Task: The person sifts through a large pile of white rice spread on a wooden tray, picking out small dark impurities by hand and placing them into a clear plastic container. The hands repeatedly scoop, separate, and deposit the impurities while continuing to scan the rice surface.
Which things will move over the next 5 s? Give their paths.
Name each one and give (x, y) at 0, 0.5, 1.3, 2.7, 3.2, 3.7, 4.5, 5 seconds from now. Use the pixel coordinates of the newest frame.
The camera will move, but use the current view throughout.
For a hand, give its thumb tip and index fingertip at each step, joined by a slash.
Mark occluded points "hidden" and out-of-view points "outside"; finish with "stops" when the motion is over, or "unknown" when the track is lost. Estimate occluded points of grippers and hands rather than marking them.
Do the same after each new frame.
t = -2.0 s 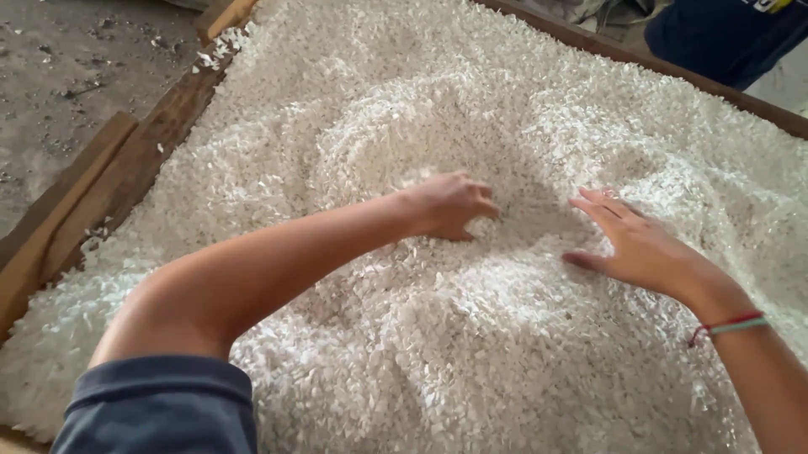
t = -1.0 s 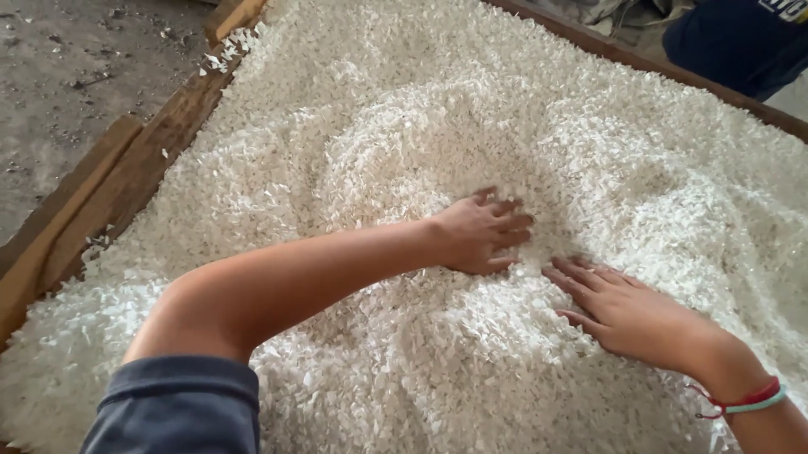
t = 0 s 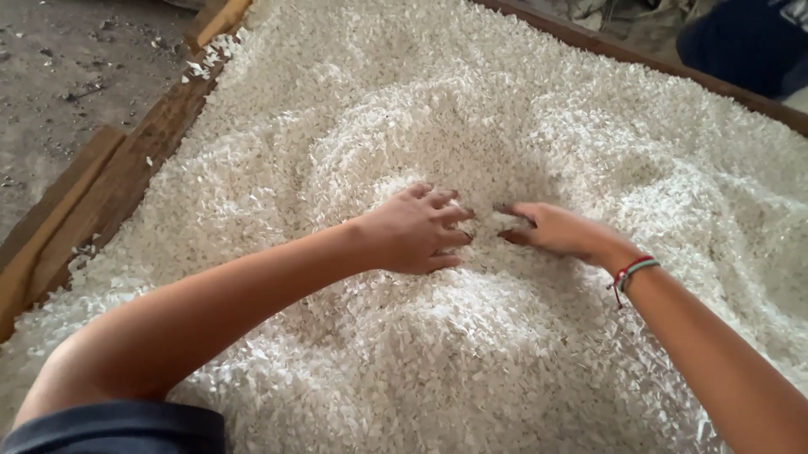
handful of white rice: hidden (532, 239) (537, 286) (575, 323) hidden hidden hidden hidden
left hand: (461, 265)/(465, 244) (453, 248)/(456, 233) (506, 295)/(524, 280) (548, 314)/(540, 312) outside outside (546, 206)/(557, 209) (515, 251)/(534, 235)
right hand: (502, 237)/(495, 221) (556, 190)/(510, 224) (529, 286)/(513, 277) (567, 318)/(533, 297) outside outside (634, 203)/(609, 178) (609, 261)/(619, 194)

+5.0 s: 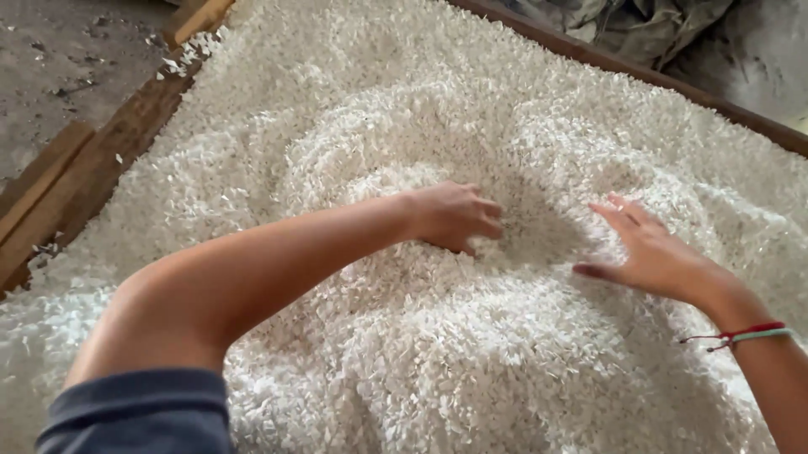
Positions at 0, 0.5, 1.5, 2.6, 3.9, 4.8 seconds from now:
handful of white rice: hidden (516, 227) (635, 204) hidden hidden hidden
left hand: (484, 257)/(505, 242) (475, 182)/(482, 182) (485, 224)/(503, 232) (574, 278)/(576, 239) (552, 284)/(567, 285) (557, 242)/(552, 254)
right hand: (575, 271)/(591, 203) (515, 261)/(516, 211) (627, 198)/(642, 178) (643, 262)/(628, 243) (589, 208)/(582, 232) (584, 208)/(576, 227)

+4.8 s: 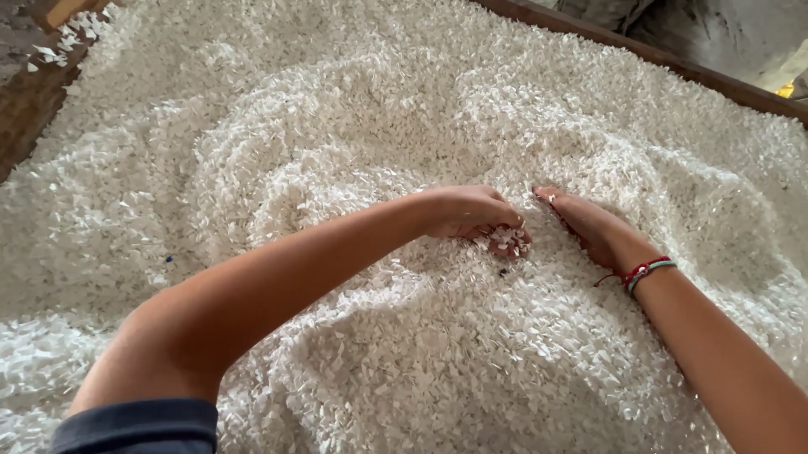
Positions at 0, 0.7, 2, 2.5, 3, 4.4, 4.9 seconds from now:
handful of white rice: hidden hidden (542, 204) (546, 210) (600, 312) outside outside
left hand: (513, 221)/(510, 234) (509, 284)/(516, 275) (516, 227)/(513, 216) (508, 235)/(512, 230) (557, 388)/(556, 375) outside outside
right hand: (542, 181)/(537, 201) (545, 183)/(540, 206) (532, 207)/(531, 211) (539, 208)/(566, 195) (579, 320)/(583, 320) outside outside

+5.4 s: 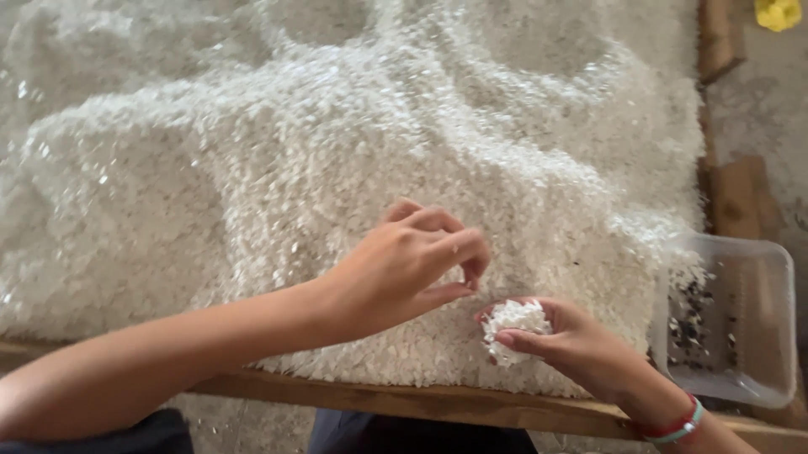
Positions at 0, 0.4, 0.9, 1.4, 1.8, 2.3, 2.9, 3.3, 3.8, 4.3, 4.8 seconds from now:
handful of white rice: (515, 328) (506, 343) (507, 339) (498, 353) (497, 350) (496, 350) (497, 351) (499, 348) (501, 347) (497, 346) (510, 335)
left hand: (472, 294)/(476, 277) (587, 291)/(583, 289) (744, 304)/(782, 319) (570, 203)/(555, 215) (594, 256)/(572, 279) (570, 254)/(558, 270) (562, 247)/(559, 261) (604, 259)/(594, 257) (625, 266)/(604, 271) (733, 301)/(722, 297) (628, 203)/(615, 204)
right hand: (496, 335)/(481, 320) (486, 346)/(476, 329) (495, 349)/(473, 337) (482, 368)/(474, 359) (481, 361)/(462, 345) (481, 360)/(462, 339) (480, 359)/(461, 339) (482, 358)/(464, 340) (484, 359)/(462, 341) (479, 359)/(486, 359) (493, 342)/(472, 330)

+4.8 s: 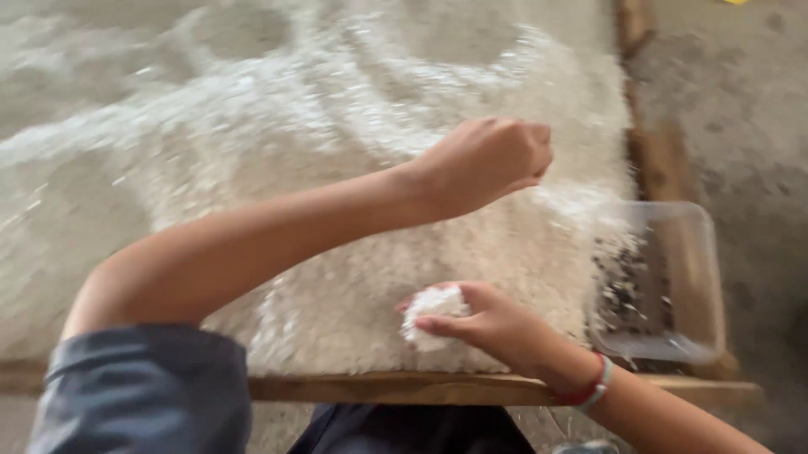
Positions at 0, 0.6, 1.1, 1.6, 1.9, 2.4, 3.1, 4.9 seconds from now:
handful of white rice: (436, 315) (426, 316) (431, 313) (446, 306) (449, 319) (456, 324) (499, 334) hidden
left hand: (535, 177)/(521, 179) (640, 249)/(639, 245) (627, 220)/(615, 222) (386, 198)/(420, 191) (412, 311)/(417, 310) (441, 319)/(420, 282) (398, 263)/(392, 276) (531, 254)/(529, 268)
right hand: (415, 322)/(404, 315) (404, 332)/(411, 319) (404, 323)/(407, 305) (437, 292)/(418, 293) (444, 291)/(427, 293) (458, 311)/(440, 282) (499, 307)/(489, 320) (490, 337)/(468, 314)

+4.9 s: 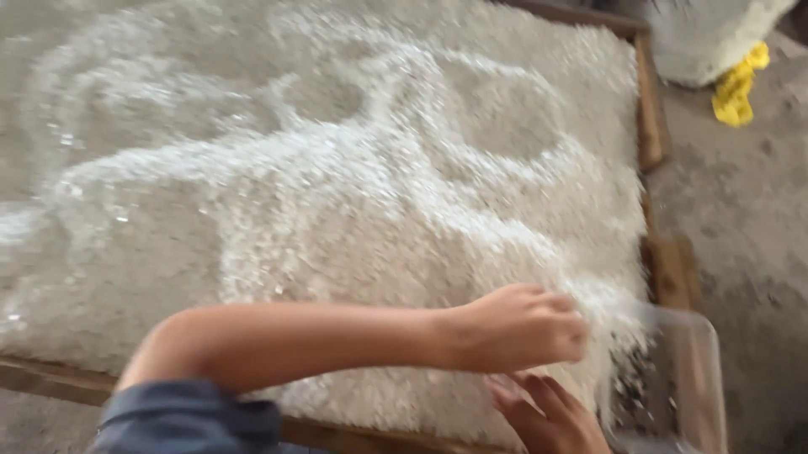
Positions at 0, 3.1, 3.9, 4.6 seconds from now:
handful of white rice: hidden (173, 102) (101, 115) hidden
left hand: (562, 340)/(559, 352) (150, 66)/(183, 90) (80, 139)/(145, 104) outside/(22, 96)

